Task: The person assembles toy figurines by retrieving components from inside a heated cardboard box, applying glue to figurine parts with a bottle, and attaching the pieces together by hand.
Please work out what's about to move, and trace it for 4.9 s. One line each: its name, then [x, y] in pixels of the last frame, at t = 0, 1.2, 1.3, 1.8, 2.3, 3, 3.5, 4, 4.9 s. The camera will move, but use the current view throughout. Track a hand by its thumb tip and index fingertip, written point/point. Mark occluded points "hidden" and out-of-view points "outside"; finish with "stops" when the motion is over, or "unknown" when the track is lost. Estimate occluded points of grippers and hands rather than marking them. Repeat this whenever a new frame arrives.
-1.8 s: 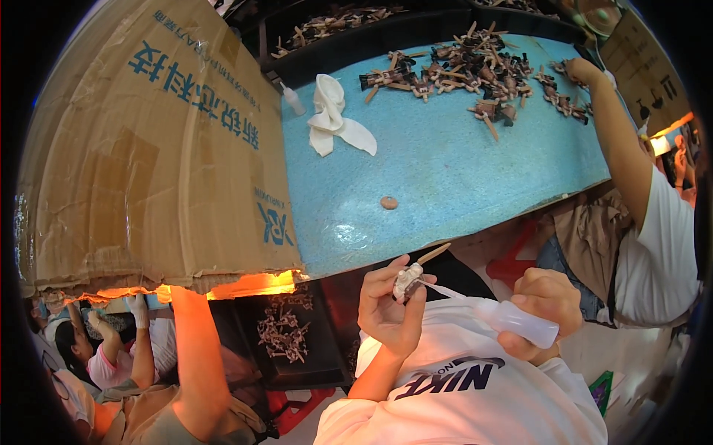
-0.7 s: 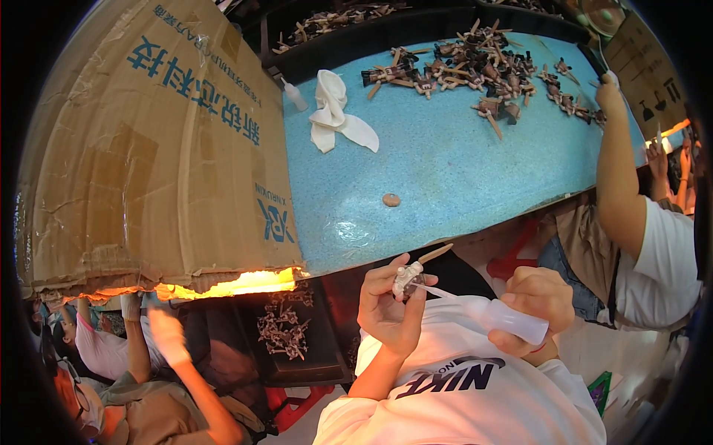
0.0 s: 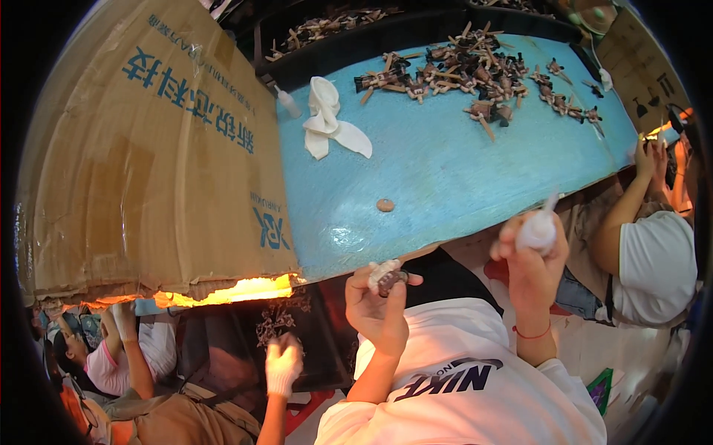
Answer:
toy figurine with tan sword: [388, 278] [346, 273] [352, 272] [378, 277] [384, 281] [401, 279] [417, 291] [415, 291] [404, 269]
translucent glue bottle: [538, 230] [449, 160] stops
small round tan toy part: [385, 205] [390, 205] [389, 222] [390, 289] [389, 288] [412, 290] hidden hidden hidden
left hand: [400, 285]/[380, 272] [359, 273]/[337, 271] [364, 272]/[342, 270] [381, 281]/[361, 279] [378, 284]/[370, 284] [396, 300]/[387, 268] [419, 306]/[410, 276] [416, 307]/[406, 274] [400, 289]/[392, 249]
right hand: [518, 251]/[520, 222] [400, 214]/[394, 205] [406, 227]/[398, 218] [410, 283]/[401, 271] [408, 281]/[407, 274] [422, 287]/[420, 275] [436, 301]/[429, 271] [431, 304]/[428, 269] [436, 274]/[432, 248]

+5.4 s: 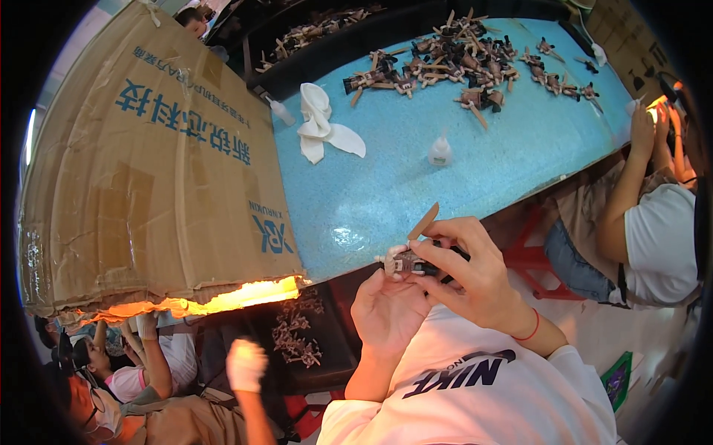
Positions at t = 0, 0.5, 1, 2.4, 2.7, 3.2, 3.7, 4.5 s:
toy figurine with tan sword: [408, 265] [410, 271] [420, 276] [419, 282] [420, 278] [441, 265] [441, 263] [424, 263]
left hand: [372, 274]/[402, 248] [369, 266]/[406, 255] [415, 305]/[423, 254] [430, 290]/[411, 257] [437, 285]/[413, 252] [450, 275]/[430, 240] [452, 273]/[432, 238] [431, 274]/[415, 241]
right hand: [427, 283]/[420, 246] [433, 291]/[427, 258] [447, 293]/[442, 252] [433, 297]/[423, 255] [435, 293]/[427, 249] [453, 279]/[443, 229] [453, 276]/[444, 225] [435, 278]/[425, 227]

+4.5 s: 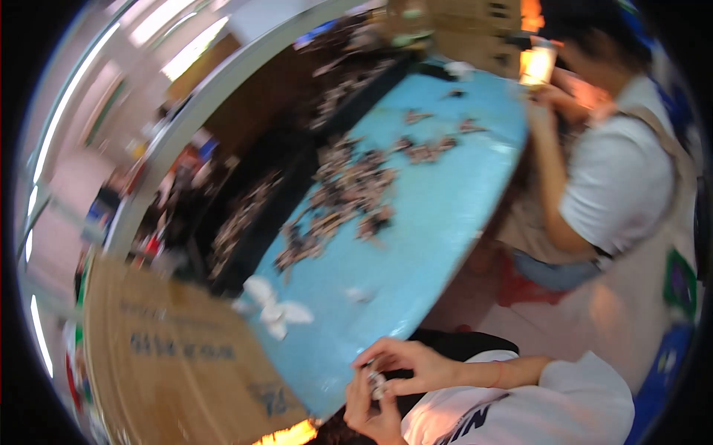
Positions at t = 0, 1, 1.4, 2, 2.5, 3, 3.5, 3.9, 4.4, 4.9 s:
toy figurine with tan sword: [375, 384] [394, 378] [394, 380] [384, 376] [376, 388] [367, 384] [355, 376] [353, 367] [305, 340] [236, 194]
left hand: [388, 386]/[365, 370] [405, 382]/[381, 367] [410, 381]/[384, 366] [394, 383]/[368, 364] [385, 392]/[361, 375] [387, 385]/[353, 363] [322, 389]/[349, 358] [321, 375]/[342, 354] [274, 349]/[295, 329] [226, 208]/[247, 198]
right hand: [384, 392]/[360, 362] [401, 389]/[381, 361] [404, 385]/[383, 359] [388, 387]/[367, 362] [383, 399]/[359, 373] [380, 390]/[350, 356] [384, 371]/[369, 301] [397, 360]/[372, 316] [422, 354]/[402, 338] [436, 344]/[421, 331]

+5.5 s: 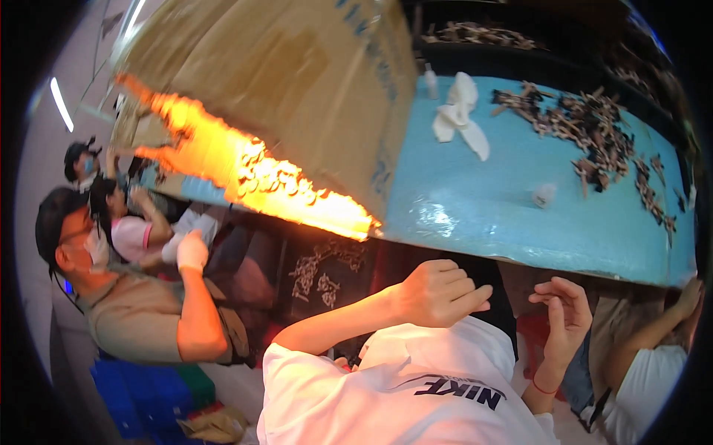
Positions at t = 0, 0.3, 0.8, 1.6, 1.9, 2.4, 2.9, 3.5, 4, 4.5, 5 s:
translucent glue bottle: [544, 196] [544, 196] [544, 196] [544, 196] [544, 196] [544, 196] [544, 196] [544, 196] [544, 196] [544, 196] [564, 251]
small round tan toy part: hidden hidden hidden hidden hidden [384, 258] [422, 230] [462, 200] stops
toy figurine with tan sword: [586, 170] [586, 170] [586, 170] [586, 170] [586, 170] [586, 170] [586, 170] [580, 172] [562, 239] [491, 237] [483, 245]
left hand: [477, 299]/[482, 288] [357, 234]/[359, 234] [305, 166]/[306, 166] [312, 159]/[311, 154] [309, 169]/[309, 161] [372, 256]/[377, 248] [454, 203]/[457, 196] [466, 238]/[473, 232] [541, 256]/[543, 235] [474, 230]/[491, 229] [482, 252]/[485, 237]
right hand: [551, 300]/[553, 280] [516, 296]/[508, 286] [480, 292]/[472, 283] [464, 298]/[458, 288] [459, 299]/[453, 289] [459, 306]/[452, 294] [541, 271]/[543, 262] [576, 182]/[577, 168] [578, 240]/[576, 226] [546, 221]/[559, 204] [551, 257]/[560, 248]

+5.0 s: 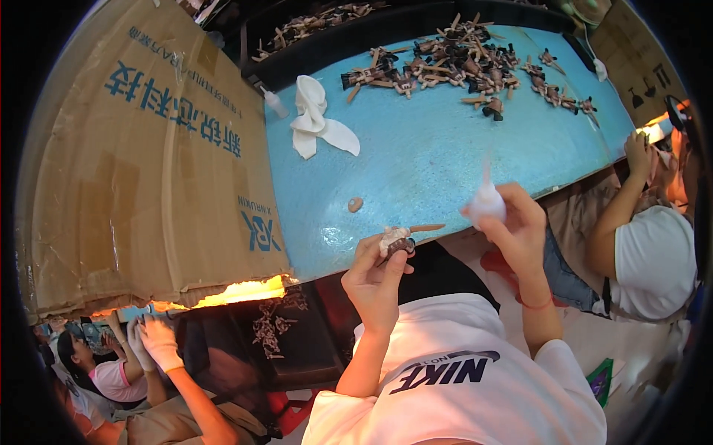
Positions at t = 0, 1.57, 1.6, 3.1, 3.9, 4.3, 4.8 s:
translucent glue bottle: [487, 206] [486, 312] [486, 312] [496, 301] [486, 311] [494, 313] [497, 308]
toy figurine with tan sword: [397, 243] [395, 260] [394, 260] [401, 268] stops
left hand: [400, 251]/[396, 232] [396, 270]/[381, 252] [397, 269]/[381, 252] [411, 278]/[389, 258] [412, 279]/[391, 258] [405, 279]/[393, 262] [407, 282]/[392, 264]
right hand: [476, 219]/[482, 203] [460, 325]/[487, 296] [460, 326]/[487, 297] [470, 315]/[496, 289] [461, 329]/[486, 299] [466, 330]/[492, 300] [473, 320]/[498, 294]

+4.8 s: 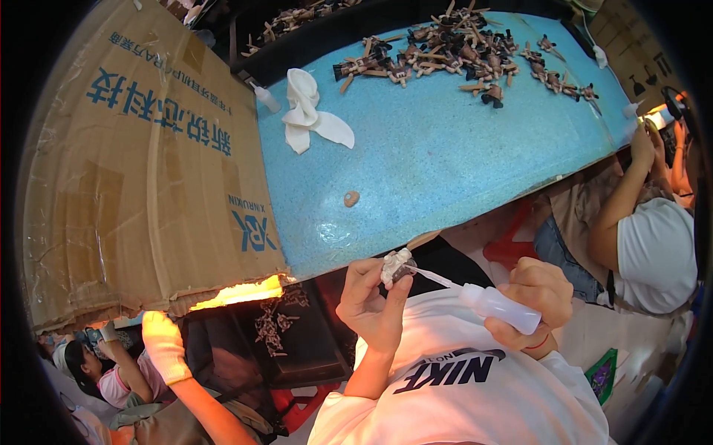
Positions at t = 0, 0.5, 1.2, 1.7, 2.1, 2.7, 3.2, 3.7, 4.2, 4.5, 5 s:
translucent glue bottle: [500, 308] [498, 198] [437, 140] stops
small round tan toy part: [351, 199] [351, 199] [351, 199] [371, 205] [379, 256] [377, 263] [383, 264] [398, 268] hidden hidden hidden
toy figurine with tan sword: [398, 268] [345, 261] [318, 260] [335, 257] [359, 252] [364, 258] [367, 259] [382, 259] [398, 274] [404, 273] [403, 264]
left hand: [407, 280]/[391, 262] [349, 267]/[346, 262] [323, 269]/[309, 257] [344, 263]/[320, 253] [357, 262]/[342, 249] [358, 269]/[348, 255] [359, 266]/[351, 254] [374, 278]/[364, 247] [399, 290]/[388, 252] [404, 289]/[396, 247] [399, 281]/[396, 240]
right hand: [475, 319]/[501, 292] [483, 211]/[490, 182] [430, 195]/[423, 181] [376, 209]/[365, 198] [390, 258]/[377, 241] [385, 259]/[384, 242] [387, 262]/[389, 248] [404, 261]/[406, 255] [419, 280]/[410, 227] [422, 287]/[411, 207] [421, 272]/[413, 186]

